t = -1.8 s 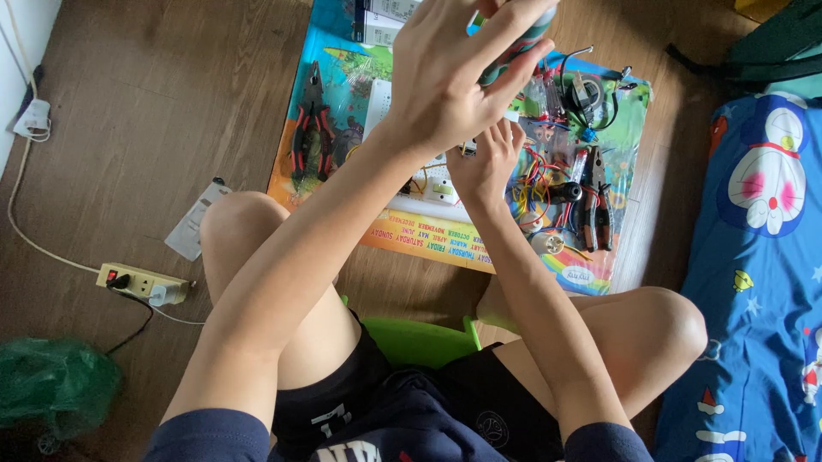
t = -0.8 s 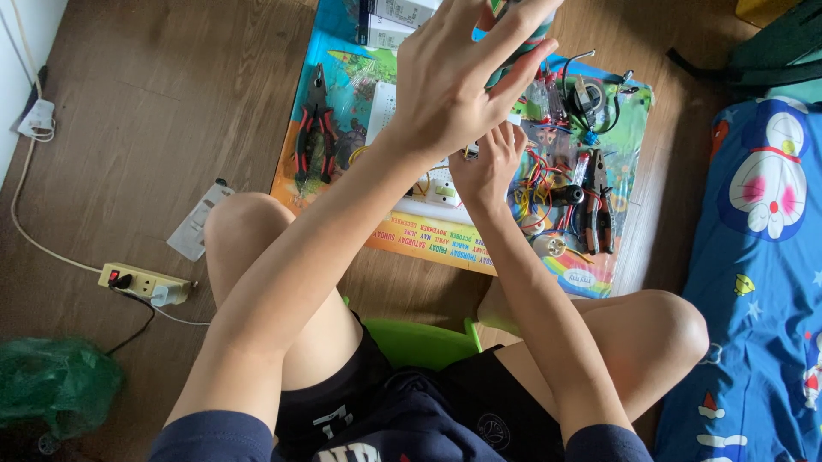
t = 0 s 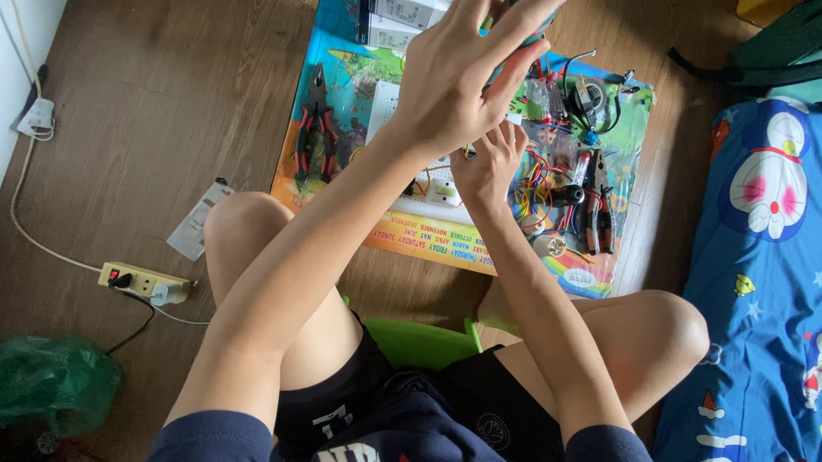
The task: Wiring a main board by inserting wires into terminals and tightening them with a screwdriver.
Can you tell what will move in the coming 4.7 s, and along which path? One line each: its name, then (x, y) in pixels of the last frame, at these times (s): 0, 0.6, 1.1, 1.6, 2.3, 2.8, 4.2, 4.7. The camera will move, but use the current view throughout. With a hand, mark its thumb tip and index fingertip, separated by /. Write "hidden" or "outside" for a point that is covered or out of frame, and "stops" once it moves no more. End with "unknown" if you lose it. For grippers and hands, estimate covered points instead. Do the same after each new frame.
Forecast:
green electric screwdriver: (518, 38) (515, 46) (521, 44) (507, 52) (519, 44) (505, 48) (508, 40) (523, 49)
left hand: (543, 30)/outside (519, 55)/outside (545, 37)/outside (528, 41)/outside (538, 39)/outside (516, 61)/outside (514, 56)/outside (551, 46)/(555, 3)
right hand: (468, 134)/(466, 127) (464, 130)/(473, 105) (465, 133)/(466, 124) (462, 131)/(469, 110) (460, 132)/(468, 119) (466, 132)/(471, 109) (464, 132)/(466, 116) (470, 136)/(466, 132)

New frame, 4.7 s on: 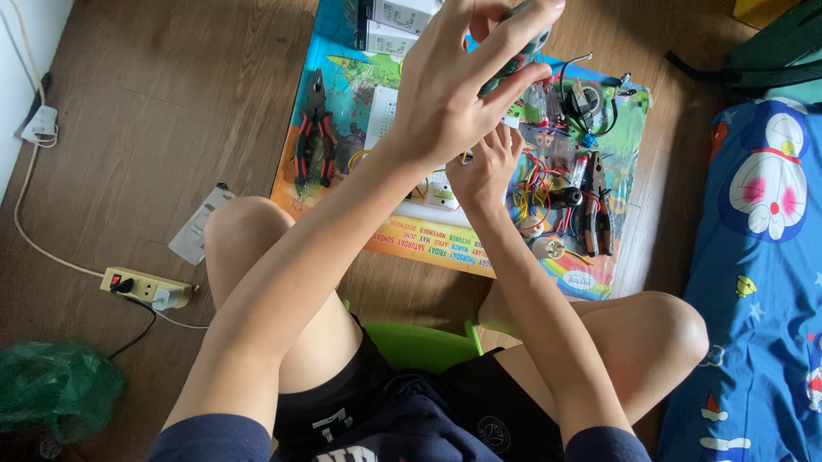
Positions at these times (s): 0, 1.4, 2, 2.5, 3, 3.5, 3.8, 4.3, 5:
green electric screwdriver: (516, 54) (499, 38) (506, 50) (496, 36) (508, 46) (500, 31) (500, 37) (487, 34) (484, 35)
left hand: (544, 50)/(546, 8) (505, 52)/outside (544, 40)/(534, 3) (505, 45)/outside (540, 43)/(539, 5) (499, 42)/outside (533, 37)/outside (525, 30)/outside (512, 43)/(513, 5)
right hand: (467, 139)/(464, 136) (454, 131)/(458, 120) (467, 140)/(464, 125) (457, 132)/(461, 122) (463, 138)/(465, 121) (450, 130)/(453, 128) (456, 132)/(459, 130) (455, 135)/(454, 128) (444, 142)/(444, 130)

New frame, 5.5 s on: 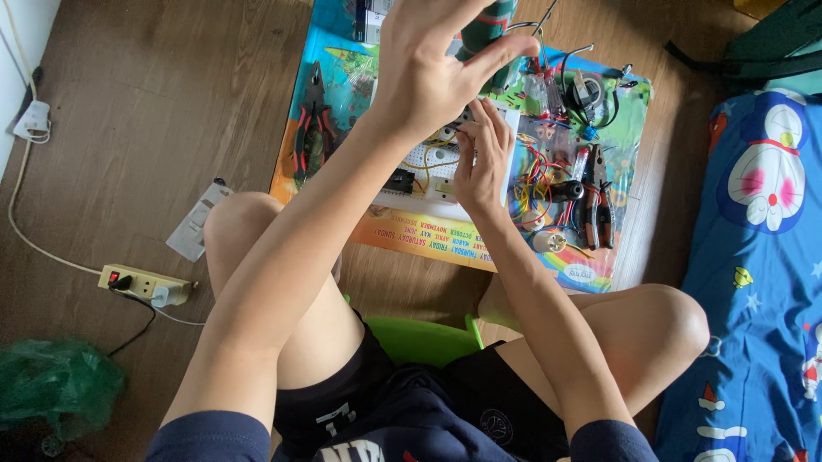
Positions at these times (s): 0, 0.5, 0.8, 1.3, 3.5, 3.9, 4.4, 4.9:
green electric screwdriver: (485, 28) (483, 21) (490, 33) (483, 37) (493, 41) (494, 42) (509, 42) (495, 41)
left hand: (542, 39)/(510, 12) (502, 26)/(507, 13) (546, 48)/(520, 3) (522, 43)/(522, 7) (542, 45)/(531, 7) (516, 42)/(525, 7) (562, 52)/(541, 6) (550, 48)/(520, 20)
right hand: (467, 133)/(459, 137) (466, 133)/(459, 135) (454, 133)/(454, 135) (456, 137)/(452, 115) (460, 131)/(461, 115) stops

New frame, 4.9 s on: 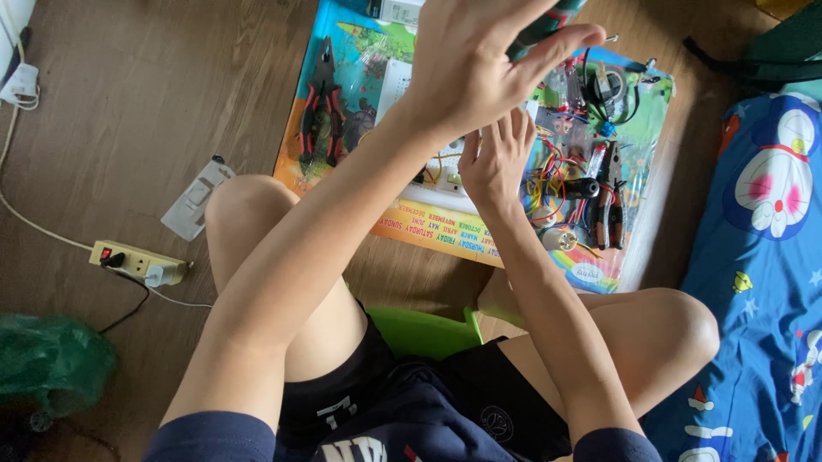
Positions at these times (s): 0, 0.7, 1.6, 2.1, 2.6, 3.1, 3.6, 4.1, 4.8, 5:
green electric screwdriver: (542, 26) hidden (552, 21) (558, 29) (555, 4) (566, 26) outside (556, 17) stops
right hand: (478, 127)/(478, 107) (484, 117)/(497, 89) (477, 119)/(496, 85) (476, 120)/(496, 92) (472, 116)/(491, 94) (478, 124)/(500, 86) (474, 116)/(492, 103) (476, 120)/(495, 95) stops

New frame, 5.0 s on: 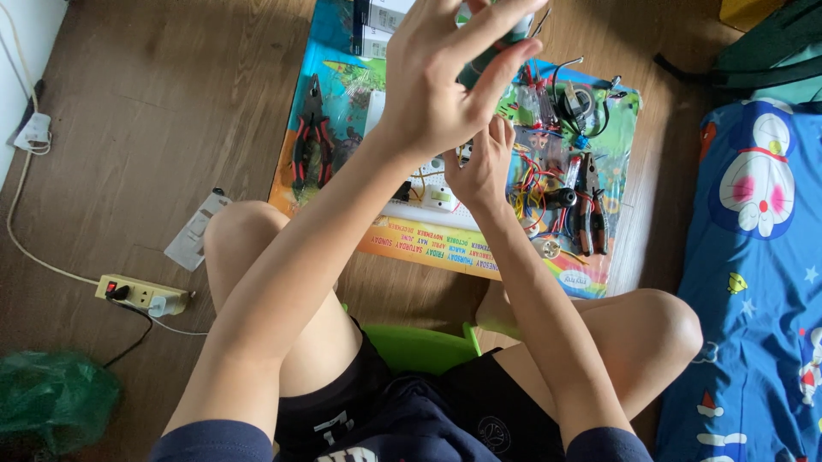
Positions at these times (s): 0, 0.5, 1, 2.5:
left hand: (534, 37)/outside (542, 53)/(518, 12) unknown

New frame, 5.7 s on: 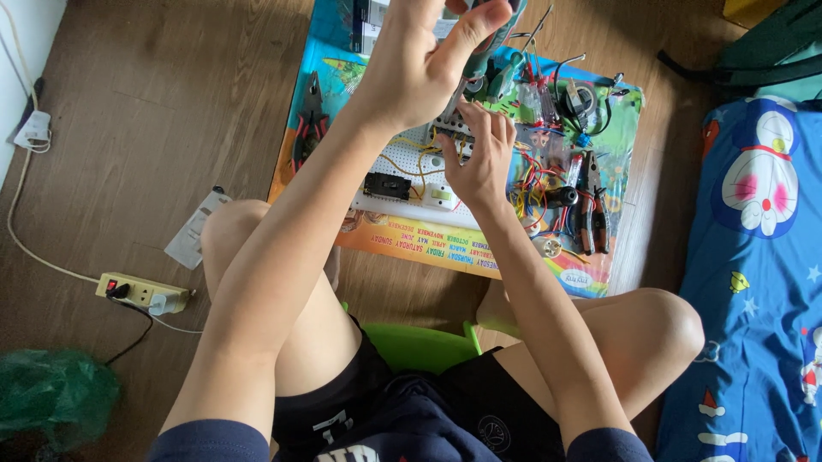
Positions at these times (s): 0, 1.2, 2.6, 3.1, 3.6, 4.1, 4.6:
left hand: (498, 14)/outside (530, 42)/outside (521, 26)/(513, 1) (500, 20)/(508, 12) (527, 24)/(509, 3) (501, 12)/(497, 26) (527, 28)/(501, 29)

